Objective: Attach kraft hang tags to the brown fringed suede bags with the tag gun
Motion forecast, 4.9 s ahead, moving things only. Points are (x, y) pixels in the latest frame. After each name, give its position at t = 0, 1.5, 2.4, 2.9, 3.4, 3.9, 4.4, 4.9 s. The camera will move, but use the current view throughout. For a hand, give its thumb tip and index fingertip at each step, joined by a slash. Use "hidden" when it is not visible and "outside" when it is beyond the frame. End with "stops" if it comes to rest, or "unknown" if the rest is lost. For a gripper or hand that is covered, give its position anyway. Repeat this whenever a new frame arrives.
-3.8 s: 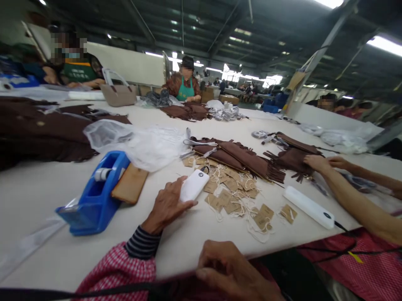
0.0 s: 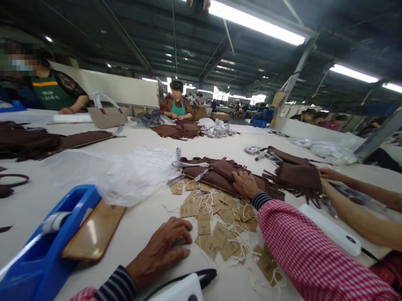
brown fringed suede bag: (236, 177) (203, 234) (201, 236) (202, 239) (208, 239) (203, 243) (208, 239) (210, 242)
left hand: (189, 251)/(190, 247) (163, 223)/(161, 224) (160, 209)/(159, 212) (173, 212)/(167, 211) (175, 211)/(169, 221) (172, 211)/(165, 228) (172, 215)/(173, 207) (176, 225)/(171, 223)
right hand: (233, 182)/(234, 176) (203, 193)/(208, 199) (200, 201)/(207, 207) (204, 208)/(209, 209) (225, 189)/(223, 193) (214, 195)/(214, 198) (213, 187)/(214, 182) (223, 199)/(221, 201)

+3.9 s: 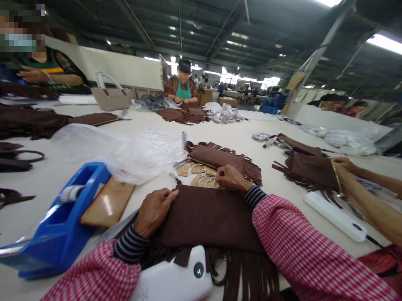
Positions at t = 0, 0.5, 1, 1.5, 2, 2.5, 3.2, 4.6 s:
brown fringed suede bag: (209, 219) (213, 216) (215, 219) (205, 218) (203, 218) (210, 218) (217, 219) (205, 227)
kraft hang tag with white string: hidden hidden hidden hidden hidden hidden (204, 181) (184, 214)
left hand: (178, 190)/(172, 204) (179, 193)/(179, 186) (183, 202)/(178, 200) (180, 202)/(177, 202) (180, 202)/(177, 201) (181, 201)/(179, 198) (179, 197)/(177, 195) (187, 179)/(191, 181)
right hand: (219, 178)/(219, 181) (219, 169)/(221, 165) (228, 182)/(226, 184) (210, 177)/(211, 179) (209, 178)/(210, 179) (210, 171)/(212, 173) (214, 140)/(218, 141) (188, 188)/(184, 176)

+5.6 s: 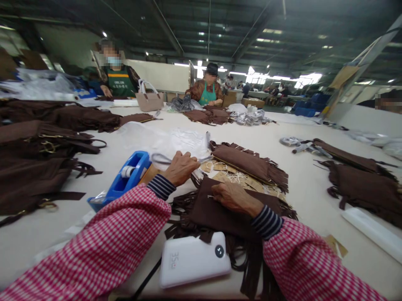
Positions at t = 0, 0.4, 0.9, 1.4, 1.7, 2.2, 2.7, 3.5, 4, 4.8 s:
brown fringed suede bag: (226, 213) (225, 212) (225, 212) (225, 211) (224, 211) (221, 210) (223, 210) (223, 209) (219, 209) (218, 208)
left hand: (192, 168)/(197, 171) (199, 182)/(202, 181) (188, 177)/(196, 173) (201, 179)/(198, 184) (199, 183)/(205, 179) (199, 187)/(205, 177) (202, 182)/(201, 181) (202, 171)/(198, 175) (199, 177)/(201, 174) (194, 173)/(192, 166)
right hand: (217, 196)/(217, 200) (216, 197)/(217, 200) (216, 197)/(219, 199) (217, 197)/(221, 200) (212, 184)/(215, 191) (207, 177)/(209, 179) (208, 176)/(210, 178) (208, 175)/(209, 177) (205, 175)/(207, 178) (204, 176)/(200, 174)

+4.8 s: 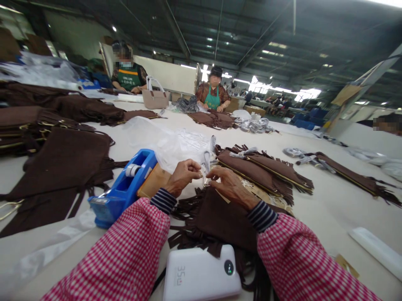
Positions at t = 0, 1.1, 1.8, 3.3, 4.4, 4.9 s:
brown fringed suede bag: (226, 217) (225, 219) (230, 218) (230, 219) (267, 220) hidden
kraft hang tag with white string: (221, 195) (212, 187) hidden (195, 163) hidden hidden
left hand: (202, 177)/(200, 170) (206, 175)/(205, 178) (206, 182)/(207, 180) (191, 158)/(190, 154) (236, 200)/(238, 177) unknown

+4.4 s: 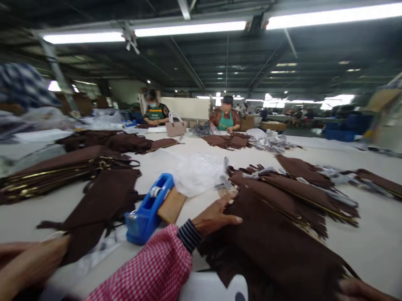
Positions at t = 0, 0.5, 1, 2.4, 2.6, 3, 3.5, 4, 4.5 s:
brown fringed suede bag: (308, 196) (308, 196) (308, 196) (318, 170) (325, 193) (273, 247) (268, 242) (271, 241) (264, 239)

